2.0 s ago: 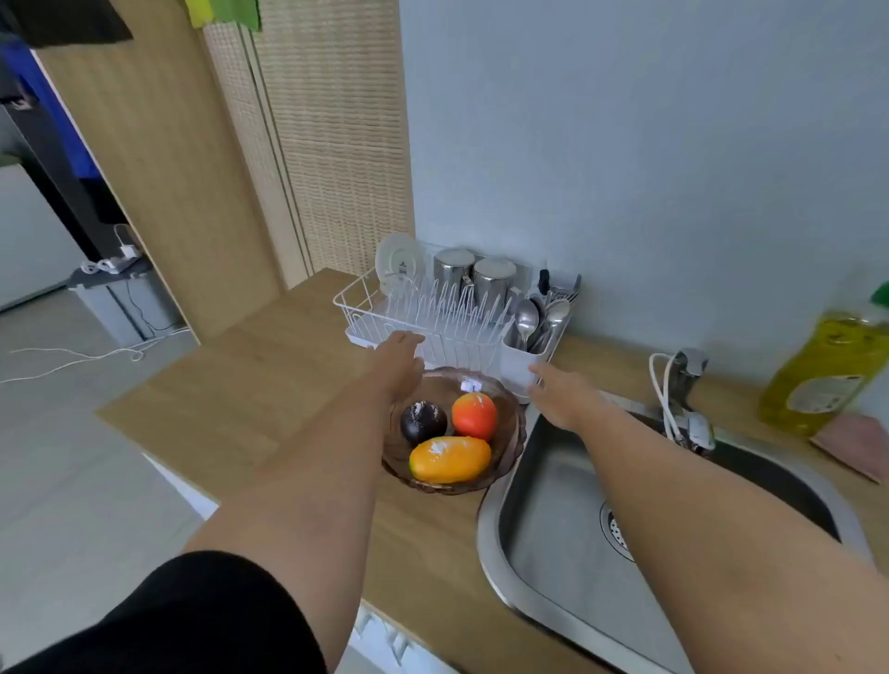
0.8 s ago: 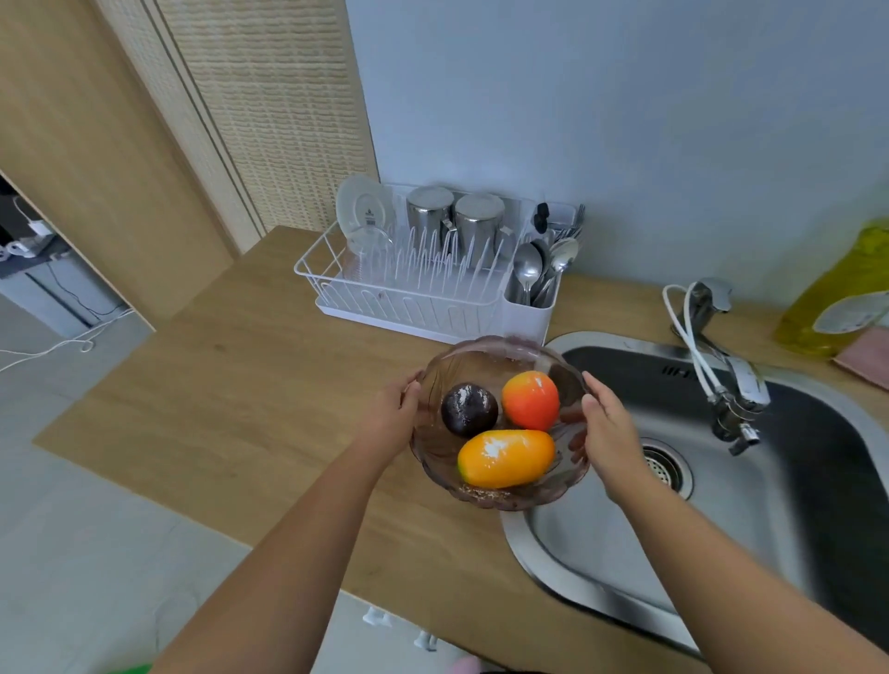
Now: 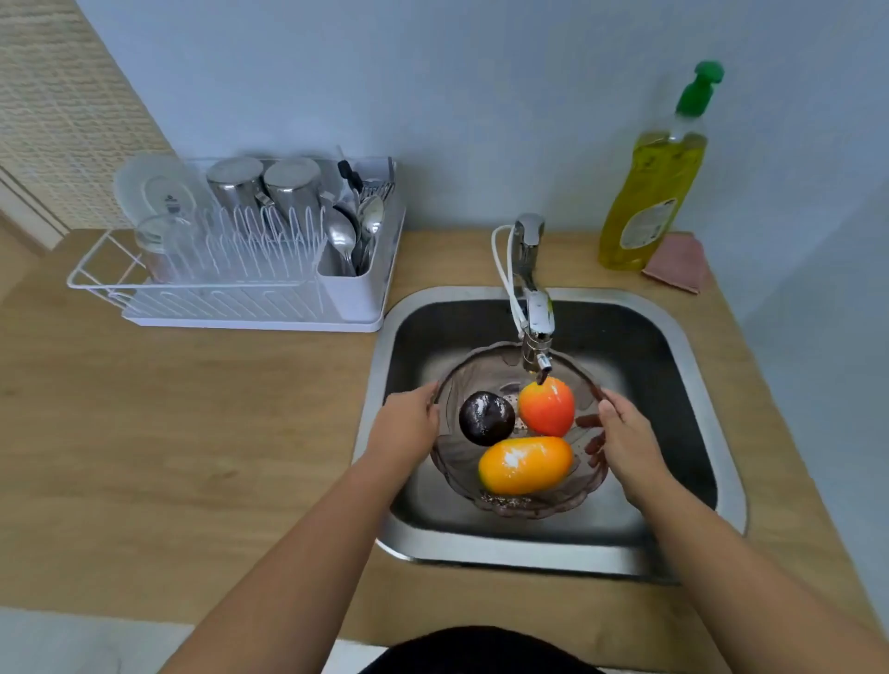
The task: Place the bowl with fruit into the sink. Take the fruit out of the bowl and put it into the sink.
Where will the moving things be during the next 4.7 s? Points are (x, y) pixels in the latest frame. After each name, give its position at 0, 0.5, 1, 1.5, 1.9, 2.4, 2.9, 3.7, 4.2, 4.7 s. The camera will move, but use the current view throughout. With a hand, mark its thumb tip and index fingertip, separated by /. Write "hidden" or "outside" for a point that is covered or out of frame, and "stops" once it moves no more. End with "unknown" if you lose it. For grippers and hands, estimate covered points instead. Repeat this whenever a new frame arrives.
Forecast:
brown glass bowl: (520, 431) (513, 451) (496, 453) (492, 455) stops
yellow-orange mango: (525, 466) (522, 484) (498, 487) (495, 489) (495, 489) (495, 489) (495, 489) (495, 489) (491, 488) (590, 451)
red-yellow apple: (546, 406) (536, 428) (515, 433) (512, 432) (512, 431) (601, 397) (605, 419) stops
dark purple plum: (486, 417) (486, 445) (464, 445) (465, 443) (466, 441) (535, 375) (584, 373) stops
left hand: (435, 403)/(439, 379) (444, 462)/(441, 419) (435, 457)/(424, 417) (471, 461)/(445, 410) (478, 460)/(455, 415) (544, 395)/(523, 362) (589, 394)/(577, 354) (495, 384)/(494, 366) (444, 397)/(443, 384) (440, 394)/(443, 387)
right hand: (604, 401)/(590, 391) (585, 420)/(570, 417) (561, 428)/(550, 424) (509, 448)/(537, 392) (501, 445)/(529, 400) (581, 410)/(621, 382) (586, 428)/(627, 406) (572, 424)/(606, 386) (504, 513)/(486, 457) (595, 486)/(587, 424)

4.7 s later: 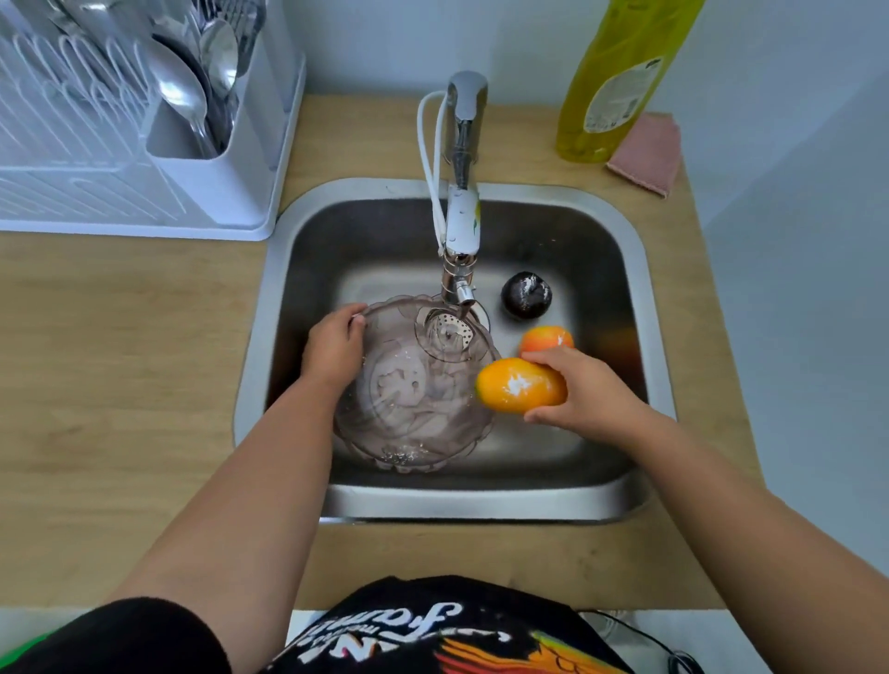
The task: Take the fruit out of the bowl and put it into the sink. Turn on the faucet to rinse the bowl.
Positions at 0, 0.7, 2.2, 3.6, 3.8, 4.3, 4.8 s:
brown glass bowl: (415, 382) (417, 381) (429, 360) (458, 333) (463, 327) (421, 312) (400, 318)
yellow-orange mango: (521, 385) (527, 431) (535, 420) stops
left hand: (357, 317)/(364, 308) (359, 319)/(361, 320) (352, 314)/(362, 319) (355, 303)/(379, 306) (361, 299)/(386, 306) (322, 302)/(337, 302) (305, 293)/(326, 295)
right hand: (523, 421)/(522, 352) (551, 453)/(518, 397) (423, 96)/(436, 99) (420, 326)/(418, 282) (394, 366)/(383, 322) (390, 383)/(380, 364) (429, 402)/(419, 377)

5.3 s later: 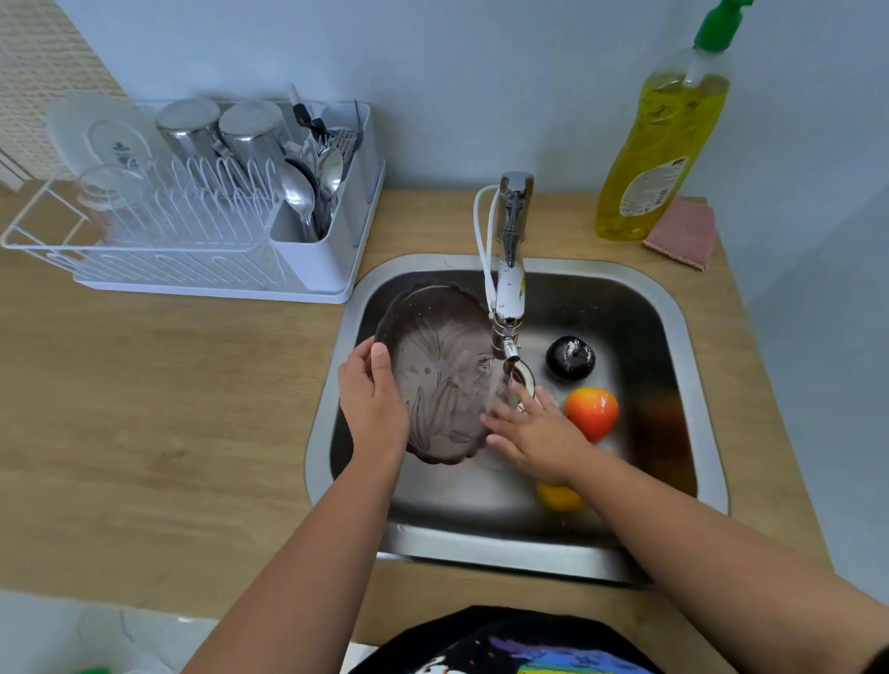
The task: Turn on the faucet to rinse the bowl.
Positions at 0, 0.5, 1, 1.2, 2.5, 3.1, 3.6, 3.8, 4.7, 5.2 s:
brown glass bowl: (439, 374) (460, 386) (474, 408) (463, 398) (438, 360) (416, 380) (428, 395) (434, 398) (427, 402) (354, 384)
left hand: (374, 344)/(376, 340) (373, 367)/(394, 366) (385, 368)/(406, 373) (376, 365)/(396, 370) (381, 341)/(382, 319) (398, 324)/(402, 288) (471, 330)/(458, 293) (475, 335)/(463, 298) (465, 337)/(455, 299) (249, 354)/(255, 321)
right hand: (485, 433)/(480, 413) (427, 371)/(447, 333) (454, 374)/(448, 333) (478, 391)/(492, 357) (474, 384)/(506, 344) (447, 438)/(451, 394) (447, 449)/(427, 421) (444, 441)/(426, 431) (447, 463)/(434, 415) (443, 433)/(444, 376)

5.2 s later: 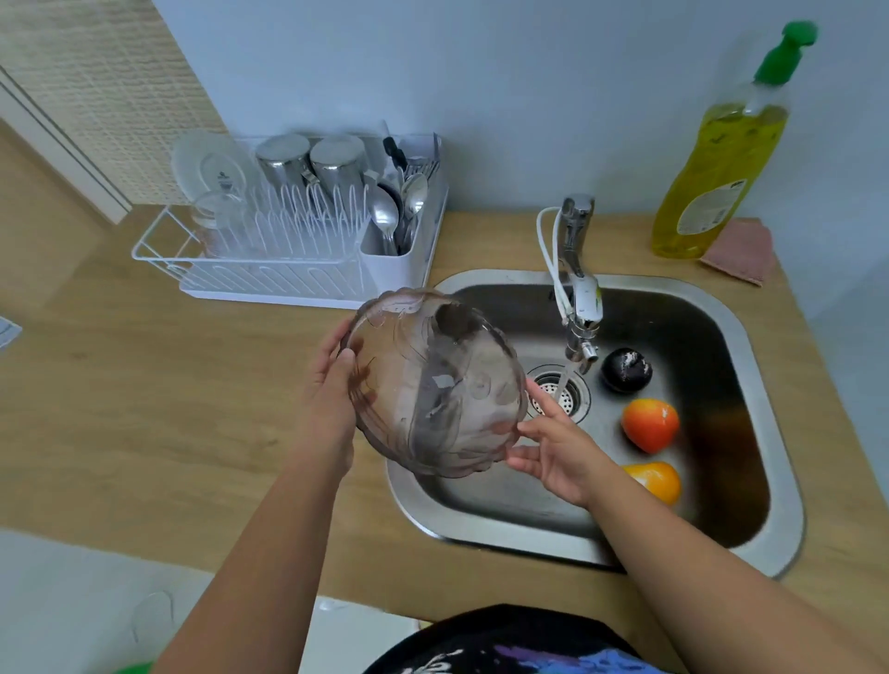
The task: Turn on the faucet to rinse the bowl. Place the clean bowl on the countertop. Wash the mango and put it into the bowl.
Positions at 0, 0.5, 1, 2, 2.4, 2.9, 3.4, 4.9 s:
brown glass bowl: (436, 382) (359, 373) (339, 371) stops
yellow-orange mango: (649, 484) (649, 484) (649, 484) (649, 484) (640, 489) (602, 425) (549, 385) (550, 390)
left hand: (348, 351)/(357, 322) (264, 380)/(269, 351) (255, 374)/(261, 346) (584, 500)/(584, 471) (623, 472)/(604, 484) (578, 407)/(585, 403) (530, 371)/(538, 358) (523, 383)/(551, 395)
right hand: (513, 434)/(512, 381) (442, 392)/(444, 347) (417, 390)/(420, 348) (678, 447)/(664, 427) (667, 456)/(663, 469) (633, 389)/(620, 390) (546, 365)/(556, 348) (548, 375)/(569, 358)

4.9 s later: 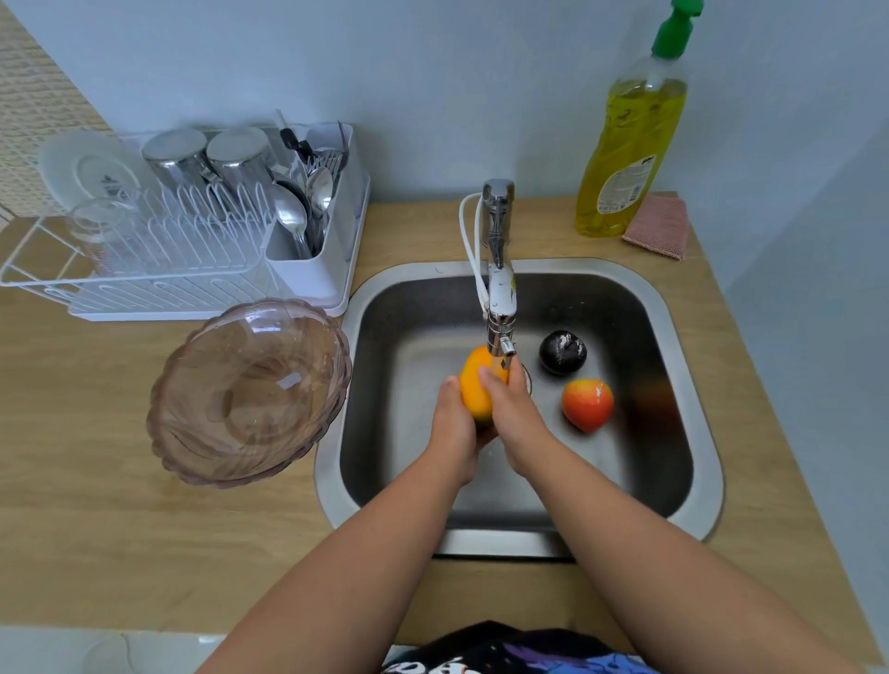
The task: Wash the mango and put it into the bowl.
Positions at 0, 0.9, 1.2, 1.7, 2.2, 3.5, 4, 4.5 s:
yellow-orange mango: (483, 384) (479, 385) (478, 393) (482, 399) (464, 382) (486, 409) (432, 429) (436, 438)
left hand: (456, 379)/(485, 388) (458, 366)/(455, 341) (470, 367)/(469, 348) (460, 362)/(466, 361) (425, 369)/(431, 362) (484, 404)/(465, 386) (433, 412)/(412, 389) (430, 421)/(411, 400)
right hand: (478, 369)/(500, 349) (480, 352)/(473, 353) (492, 357)/(475, 370) (495, 355)/(484, 376) (475, 390)/(487, 361) (497, 390)/(518, 353) (453, 420)/(457, 409) (455, 426)/(458, 420)

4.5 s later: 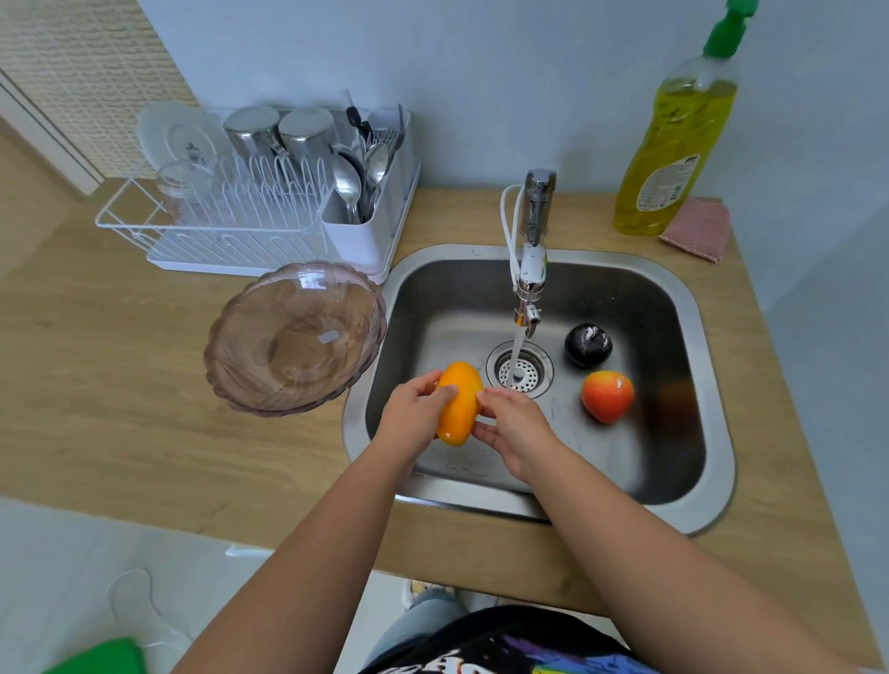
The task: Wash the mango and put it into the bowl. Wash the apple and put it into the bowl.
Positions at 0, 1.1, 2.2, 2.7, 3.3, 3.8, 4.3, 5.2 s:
yellow-orange mango: (457, 403) (267, 347) (267, 357) stops
red-yellow apple: (607, 396) (607, 396) (607, 396) (608, 395) (577, 382) (522, 368) (509, 361) (506, 353)
left hand: (453, 384)/(437, 367) (251, 351)/(246, 335) (481, 344)/(499, 342) (599, 385)/(601, 384) (568, 352)/(587, 345) (509, 342)/(527, 337) (491, 339)/(507, 329) (512, 339)/(508, 325)
right hand: (476, 393)/(479, 391) (284, 335)/(286, 319) (522, 378)/(506, 366) (636, 397)/(648, 388) (611, 350)/(604, 360) (524, 343)/(534, 337) (510, 333)/(518, 329) (527, 329)/(515, 330)

